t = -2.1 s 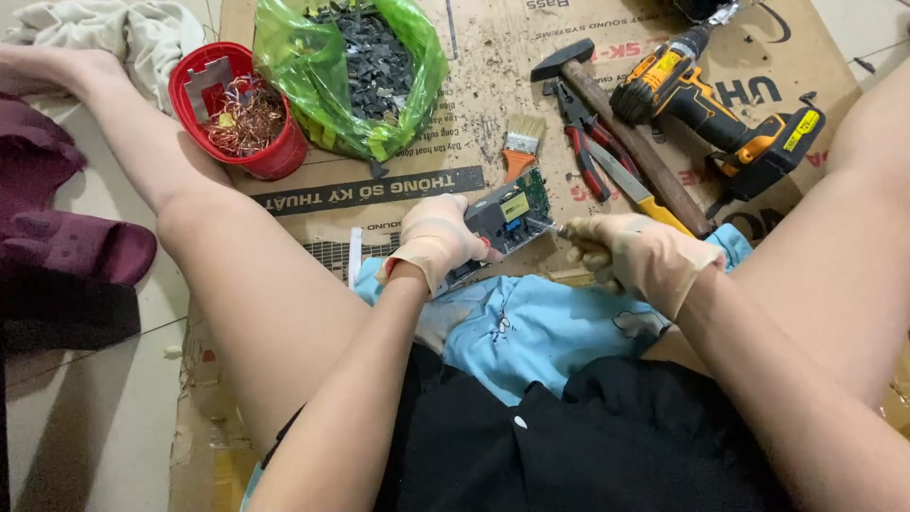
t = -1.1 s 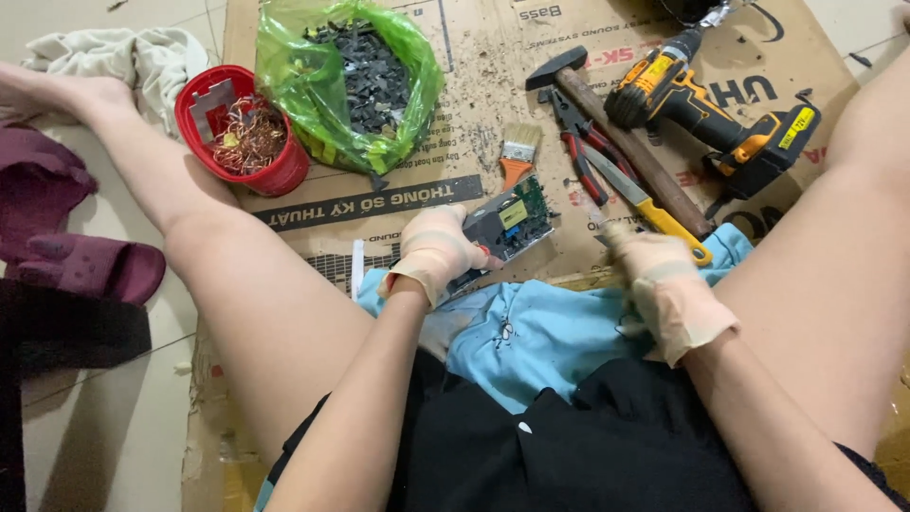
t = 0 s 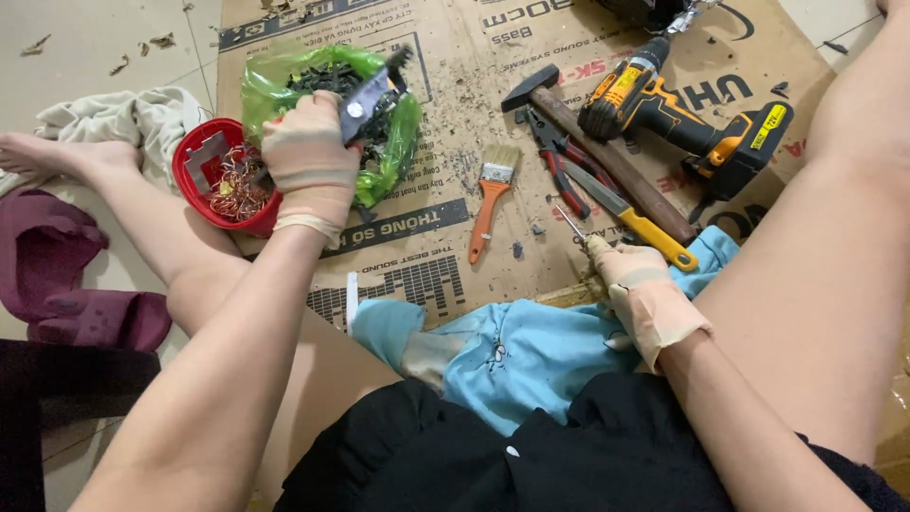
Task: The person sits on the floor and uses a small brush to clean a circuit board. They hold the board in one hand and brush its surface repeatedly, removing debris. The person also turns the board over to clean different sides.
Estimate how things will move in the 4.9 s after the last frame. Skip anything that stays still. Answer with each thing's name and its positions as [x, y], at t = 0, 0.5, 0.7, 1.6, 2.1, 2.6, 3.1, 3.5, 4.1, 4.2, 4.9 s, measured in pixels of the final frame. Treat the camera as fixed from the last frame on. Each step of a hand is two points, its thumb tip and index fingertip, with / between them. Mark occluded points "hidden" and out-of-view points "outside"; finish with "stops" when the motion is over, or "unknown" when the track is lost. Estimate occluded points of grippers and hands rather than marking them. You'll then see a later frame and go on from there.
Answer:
green circuit board with metal heatsink: [355, 111] [435, 228] [463, 262] [469, 254] stops
screwdriver with yellowish handle: [591, 243] [595, 234] [600, 237] [549, 280] [551, 292] [539, 296] [538, 281] [543, 290] [529, 294] [528, 288] [535, 286]
left hand: [348, 135]/[330, 107] [453, 253]/[423, 230] [479, 288]/[437, 249] [479, 287]/[444, 254] [467, 287]/[445, 253] [463, 290]/[446, 265] stops
right hand: [594, 237]/[591, 267] [584, 243]/[611, 249] [584, 245]/[605, 243] [546, 291]/[564, 286] [547, 309]/[559, 293] [532, 317]/[548, 301] [532, 292]/[547, 285] [546, 309]/[558, 298] [524, 304]/[536, 292] [529, 300]/[542, 295] [554, 306]/[541, 293]

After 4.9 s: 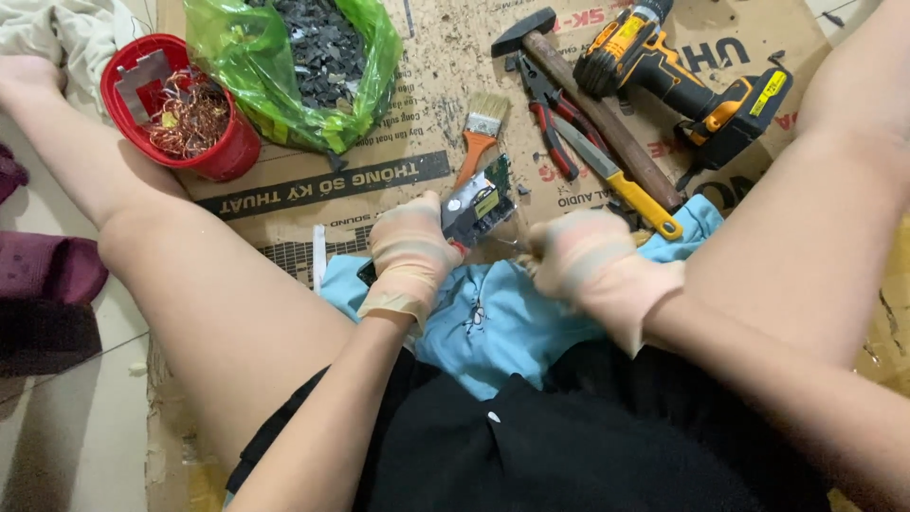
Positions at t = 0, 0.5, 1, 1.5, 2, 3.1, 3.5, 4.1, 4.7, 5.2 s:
screwdriver with yellowish handle: [526, 249] [524, 239] [545, 238] [538, 250] [534, 234] [517, 237] [507, 235] [521, 239] [510, 216] [500, 250]
left hand: [450, 246]/[431, 221] [453, 244]/[433, 222] [449, 249]/[430, 227] [458, 257]/[437, 228] [452, 251]/[433, 226] [429, 249]/[414, 228] [433, 249]/[414, 230] [445, 245]/[421, 225] [437, 246]/[420, 222] [453, 240]/[432, 214]
right hand: [545, 270]/[531, 256] [532, 262]/[517, 241] [549, 245]/[558, 238] [549, 257]/[539, 262] [551, 237]/[543, 242] [519, 248]/[523, 237] [505, 243]/[508, 240] [527, 250]/[525, 247] [525, 213]/[553, 224] [490, 248]/[504, 259]

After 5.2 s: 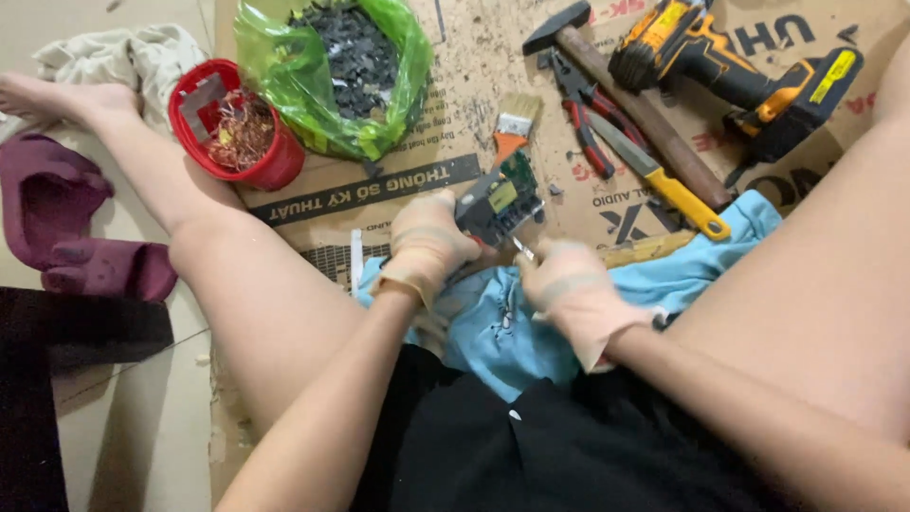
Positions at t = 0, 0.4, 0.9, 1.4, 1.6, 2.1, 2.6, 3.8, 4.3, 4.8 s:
screwdriver with yellowish handle: [529, 256] [550, 255] [534, 250] [529, 253] [527, 260] [520, 264] [527, 258] [524, 255] [580, 230] [530, 254]
left hand: [478, 249]/[458, 222] [488, 251]/[449, 203] [485, 258]/[452, 207] [487, 259]/[462, 224] [484, 259]/[458, 228] [479, 254]/[455, 221] stops
right hand: [518, 255]/[534, 265] [556, 259]/[560, 267] [552, 255]/[560, 265] [541, 292]/[559, 256] [522, 261]/[538, 269] [520, 292]/[535, 299] [529, 283]/[546, 289] [536, 269]/[554, 284] [534, 239]/[547, 255] [525, 252]/[541, 263]

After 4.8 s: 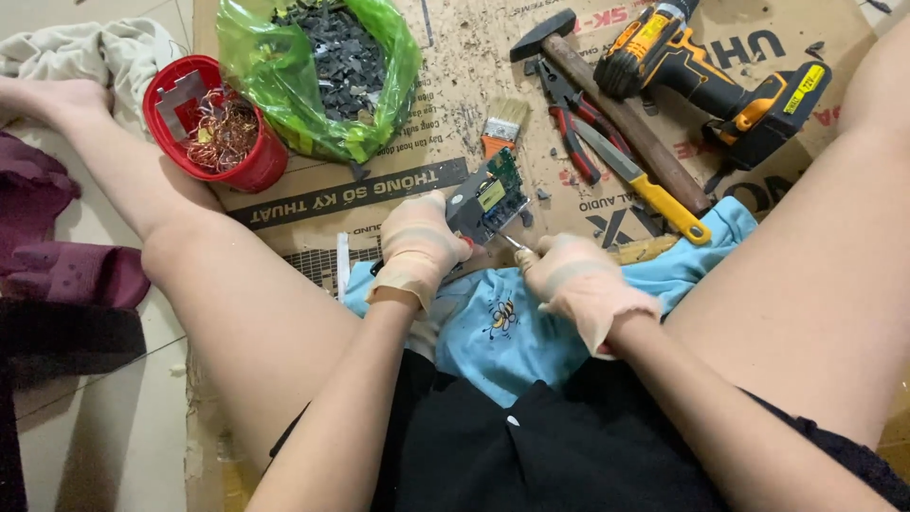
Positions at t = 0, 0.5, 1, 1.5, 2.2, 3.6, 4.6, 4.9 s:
green circuit board with metal heatsink: [471, 210] [474, 215] [473, 212] [474, 212] [475, 216] [274, 10] [272, 13] [300, 136]
screwdriver with yellowish handle: [523, 253] [534, 228] [555, 230] [557, 229] [535, 228] [624, 226] [699, 158] hidden
left hand: [473, 244]/[450, 217] [473, 246]/[448, 217] [475, 248]/[452, 220] [473, 249]/[451, 220] [473, 248]/[453, 218] [251, 9]/outside [297, 65]/[263, 41] [308, 110]/[309, 129]
right hand: [518, 251]/[533, 263] [556, 252]/[547, 250] [558, 227]/[571, 243] [572, 249]/[588, 263] [554, 241]/[561, 262] [625, 225]/[623, 259] [696, 157]/[733, 167] [532, 111]/[540, 112]

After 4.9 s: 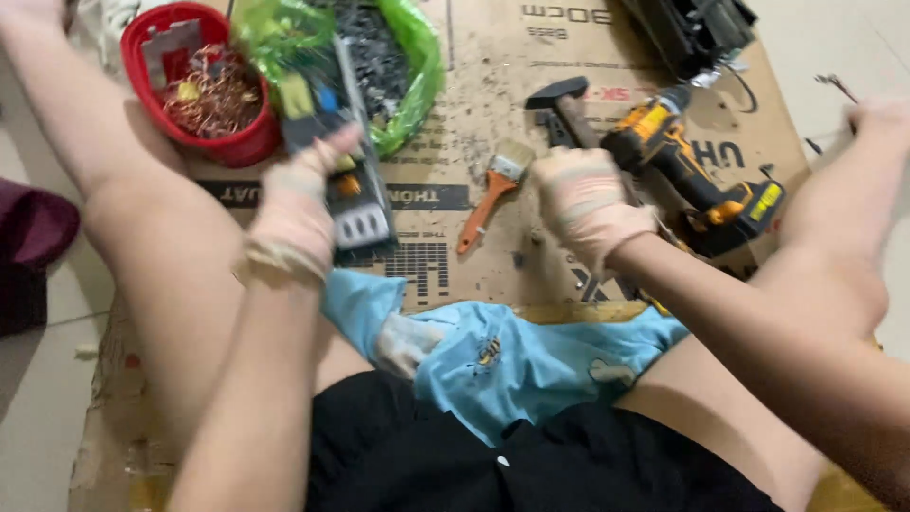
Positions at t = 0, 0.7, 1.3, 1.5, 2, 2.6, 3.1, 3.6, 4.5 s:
green circuit board with metal heatsink: [330, 154] [374, 218] [375, 228] [379, 236] [386, 234] [380, 237] [390, 236] [377, 233] [364, 233]
small paintbrush with orange handle: [496, 186] [510, 103] [578, 210] [588, 166] [611, 204] [637, 250] [595, 245] [557, 247] [544, 214]
left hand: [351, 132]/[337, 149] [380, 202]/[378, 202] [402, 203]/[377, 217] [406, 213]/[378, 227] [416, 208]/[381, 228] [416, 211]/[382, 228] [431, 218]/[392, 231] [405, 212]/[378, 224] [380, 208]/[368, 216]
right hand: [552, 186]/[558, 187] [503, 120]/[491, 103] [567, 218]/[572, 234] [573, 169]/[574, 159] [600, 210]/[595, 201] [629, 246]/[619, 241] [577, 250]/[576, 247] [548, 242]/[544, 231] [525, 222]/[526, 213]

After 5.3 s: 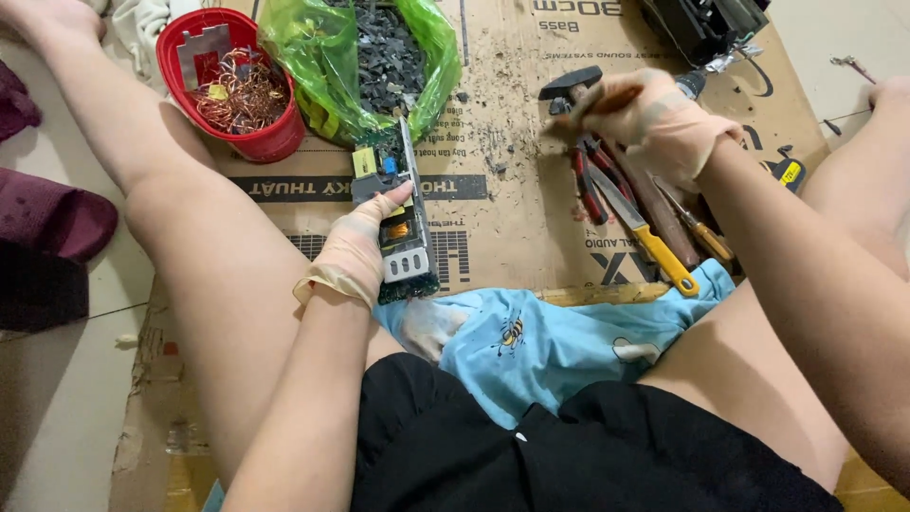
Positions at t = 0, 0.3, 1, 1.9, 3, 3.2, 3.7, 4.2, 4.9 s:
green circuit board with metal heatsink: [390, 208] [363, 200] [303, 187] [356, 208] [451, 252] stops
small paintbrush with orange handle: [594, 107] [603, 99] [508, 152] [538, 151] [559, 189] [580, 181] [568, 215] [513, 117] [494, 128]
left hand: [402, 188]/[393, 196] [373, 180]/[367, 187] [336, 172]/[332, 182] [366, 183]/[362, 190] [480, 234]/[448, 237] [476, 235]/[443, 237] [478, 239]/[442, 238] [466, 250]/[443, 244] [465, 248]/[443, 242]
right hand: [581, 134]/[576, 131] [592, 107]/[594, 109] [487, 161]/[500, 147] [533, 146]/[526, 145] [544, 204]/[538, 188] [581, 195]/[564, 180] [568, 217]/[566, 204] [485, 113]/[489, 118] [487, 125]/[500, 136]

